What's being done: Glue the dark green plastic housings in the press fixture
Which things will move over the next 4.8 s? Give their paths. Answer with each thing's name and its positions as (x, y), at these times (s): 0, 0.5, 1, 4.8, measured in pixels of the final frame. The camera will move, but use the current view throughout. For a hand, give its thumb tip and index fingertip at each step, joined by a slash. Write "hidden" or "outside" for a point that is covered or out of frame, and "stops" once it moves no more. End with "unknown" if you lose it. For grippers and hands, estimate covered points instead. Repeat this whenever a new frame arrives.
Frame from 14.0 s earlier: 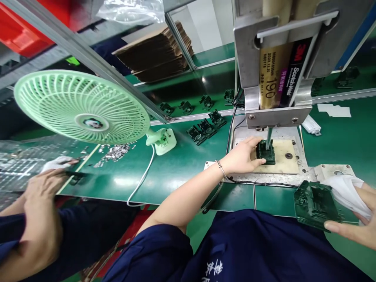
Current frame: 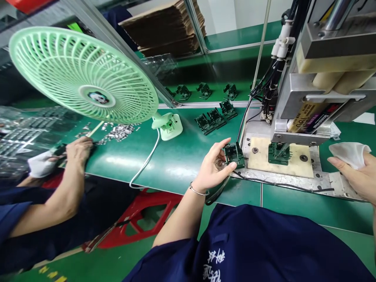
dark green plastic housing: (279, 153) (279, 153) (279, 153) (327, 196)
dark green plastic housing: (234, 156) (233, 154) (234, 155) (278, 150)
white wiping cloth: hidden hidden (347, 155) (366, 206)
left hand: (236, 164)/(230, 139) (233, 164)/(226, 144) (235, 165)/(228, 145) (230, 177)/(228, 156)

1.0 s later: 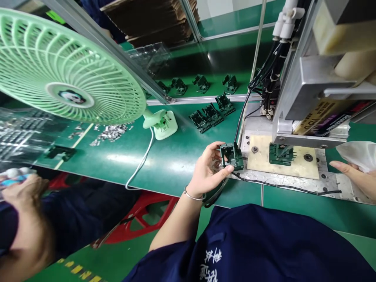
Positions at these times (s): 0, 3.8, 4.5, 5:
dark green plastic housing: (281, 154) (334, 201) (356, 215) hidden
dark green plastic housing: (231, 157) (280, 150) stops
white wiping cloth: (358, 155) outside outside hidden
left hand: (233, 168)/(225, 146) (228, 179)/(225, 158) (229, 180)/(225, 160) (258, 213)/(261, 184)
right hand: (332, 162)/(363, 167) (349, 217)/(357, 195) (371, 204)/(348, 192) unknown

